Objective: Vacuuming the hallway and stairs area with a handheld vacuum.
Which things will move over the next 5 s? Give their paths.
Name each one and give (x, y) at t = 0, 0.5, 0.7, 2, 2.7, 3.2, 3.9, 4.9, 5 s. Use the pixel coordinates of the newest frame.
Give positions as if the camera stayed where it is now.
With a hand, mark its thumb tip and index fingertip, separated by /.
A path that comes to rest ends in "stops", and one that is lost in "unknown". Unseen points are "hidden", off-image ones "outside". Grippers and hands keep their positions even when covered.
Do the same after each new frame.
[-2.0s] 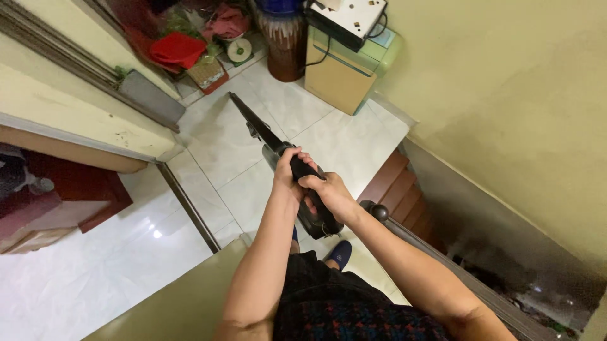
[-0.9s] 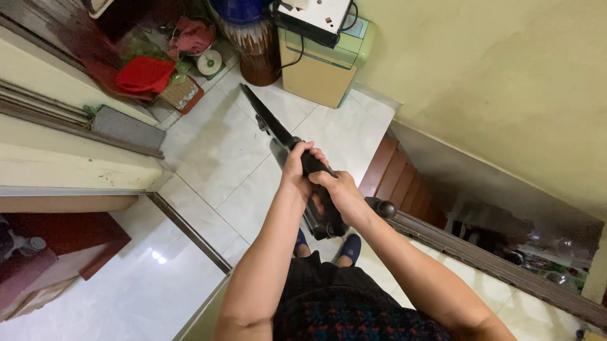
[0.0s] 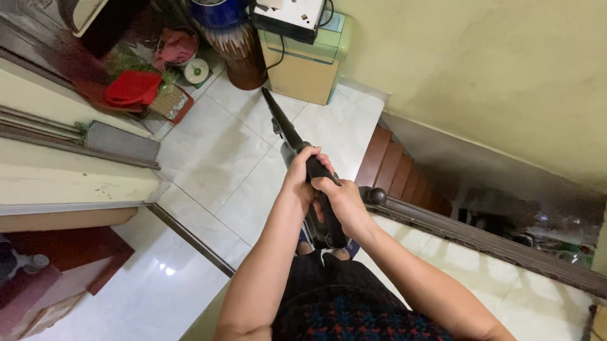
black handheld vacuum cleaner: (304, 158) (307, 156) (309, 158) (370, 193) (372, 169) (372, 157) (366, 153) (357, 164) (360, 165)
left hand: (318, 146)/(317, 156) (322, 145)/(320, 155) (325, 146)/(323, 157) (382, 178)/(383, 195) (391, 166)/(390, 182) (391, 158)/(385, 170) (387, 157)/(380, 171) (382, 167)/(378, 182) (385, 169)/(380, 184)
right hand: (317, 179)/(316, 198) (320, 178)/(319, 196) (322, 179)/(321, 198) (388, 216)/(375, 233) (384, 195)/(371, 208) (377, 179)/(364, 190) (368, 171)/(355, 184) (364, 185)/(347, 198) (366, 185)/(348, 197)

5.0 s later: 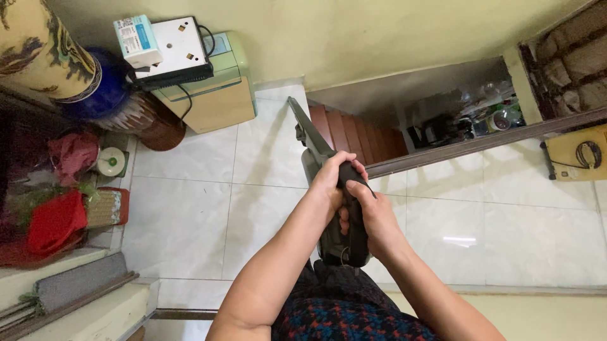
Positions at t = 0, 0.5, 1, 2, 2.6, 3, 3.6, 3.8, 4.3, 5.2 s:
black handheld vacuum cleaner: (332, 166) (335, 167) (359, 170) (339, 194) (284, 212) (250, 214) (225, 207) (224, 207) (241, 218) (240, 267)
left hand: (352, 153)/(356, 168) (354, 153)/(359, 168) (369, 152)/(377, 165) (340, 172)/(351, 182) (287, 188)/(296, 198) (253, 190)/(261, 199) (229, 186)/(236, 194) (229, 185)/(236, 194) (243, 196)/(251, 203) (235, 245)/(243, 245)
right hand: (352, 183)/(343, 202) (361, 183)/(354, 203) (395, 184)/(391, 201) (372, 209)/(376, 221) (313, 224)/(325, 237) (277, 225)/(291, 237) (247, 221)/(260, 231) (249, 220)/(261, 230) (270, 227)/(284, 235) (272, 270)/(291, 272)

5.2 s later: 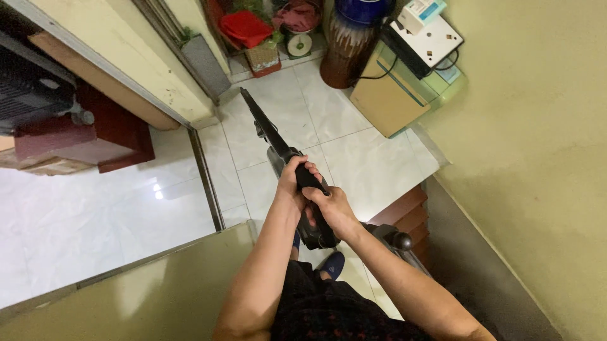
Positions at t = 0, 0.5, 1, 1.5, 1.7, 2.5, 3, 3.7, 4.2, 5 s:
black handheld vacuum cleaner: (293, 164) (282, 176) (287, 193) (274, 202) (269, 202) (303, 211) (308, 236) (339, 230) (359, 242) (358, 250)
left hand: (305, 154)/(306, 162) (293, 165)/(294, 175) (297, 180)/(298, 189) (281, 187)/(284, 197) (278, 187)/(280, 198) (310, 194)/(313, 204) (314, 216)/(321, 227) (353, 216)/(354, 229) (373, 228)/(374, 240) (373, 236)/(373, 249)
right hand: (308, 188)/(311, 207) (296, 202)/(302, 219) (304, 220)/(311, 238) (291, 228)/(297, 242) (288, 227)/(295, 241) (325, 239)/(328, 250) (337, 261)/(343, 277) (360, 266)/(362, 284) (382, 281)/(381, 294) (384, 293)/(382, 308)

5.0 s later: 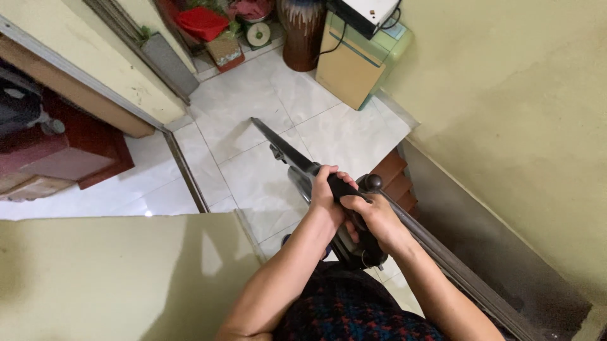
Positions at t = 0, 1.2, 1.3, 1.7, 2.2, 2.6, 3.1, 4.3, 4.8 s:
black handheld vacuum cleaner: (321, 175) (296, 155) (292, 153) (287, 146) (293, 108) (298, 95) (277, 94) (253, 133) (254, 145)
left hand: (335, 166)/(337, 177) (308, 145)/(311, 155) (303, 144)/(307, 154) (299, 140)/(303, 148) (309, 108)/(309, 116) (312, 93)/(311, 101) (292, 92)/(293, 101) (265, 125)/(270, 135) (265, 136)/(271, 145)
right hand: (345, 199)/(347, 216) (320, 171)/(323, 187) (317, 171)/(322, 187) (308, 163)/(314, 178) (307, 128)/(308, 148) (305, 114)/(306, 133) (288, 110)/(291, 129) (274, 141)/(285, 159) (277, 154)/(287, 168)

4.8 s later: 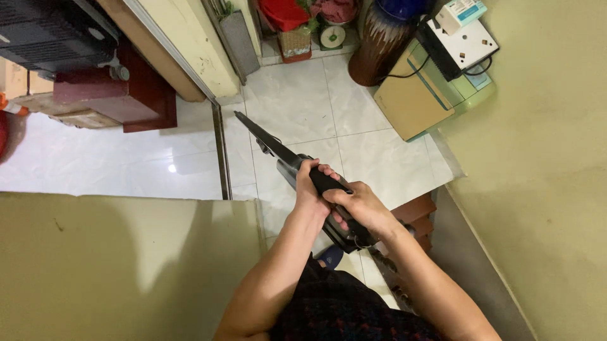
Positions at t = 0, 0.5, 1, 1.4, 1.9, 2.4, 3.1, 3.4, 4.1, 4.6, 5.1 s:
black handheld vacuum cleaner: (304, 170) (320, 193) (345, 193) (365, 190) (388, 204) (390, 202) (394, 208) (405, 215) (358, 199) (336, 220) (363, 258)
left hand: (316, 160)/(319, 171) (332, 180)/(335, 191) (360, 183)/(360, 195) (384, 186)/(381, 196) (406, 203)/(401, 214) (407, 200)/(400, 212) (412, 205)/(405, 216) (423, 215)/(415, 226) (378, 196)/(375, 208) (350, 207)/(350, 219) (373, 239)/(376, 251)
right hand: (327, 191)/(331, 208) (350, 217)/(357, 237) (369, 224)/(370, 244) (381, 223)/(375, 243) (398, 240)/(387, 252) (399, 237)/(389, 249) (404, 242)/(393, 252) (411, 251)/(398, 259) (380, 235)/(372, 247) (366, 254)/(365, 272) (398, 301)/(398, 317)

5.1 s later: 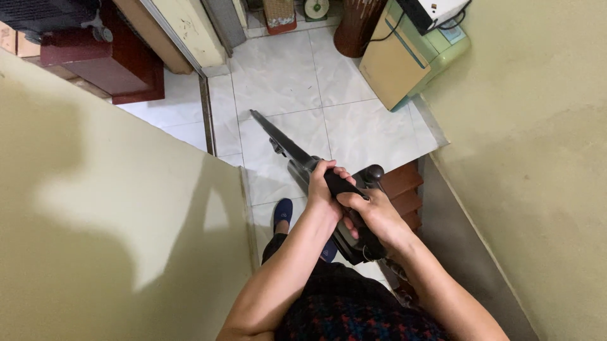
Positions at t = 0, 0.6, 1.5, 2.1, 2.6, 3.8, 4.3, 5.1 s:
black handheld vacuum cleaner: (317, 170) (329, 185) (292, 209) (323, 224) (299, 231) (355, 311) (380, 331) (339, 244)
left hand: (332, 161)/(334, 172) (345, 175)/(345, 186) (311, 196)/(315, 208) (344, 215)/(343, 226) (320, 220)/(320, 232) (371, 294)/(372, 305) (394, 311)/(393, 323) (358, 234)/(354, 247)
right hand: (342, 196)/(344, 215) (350, 218)/(349, 232) (314, 242)/(317, 261) (337, 264)/(335, 279) (318, 271)/(318, 288) outside outside (344, 284)/(335, 296)

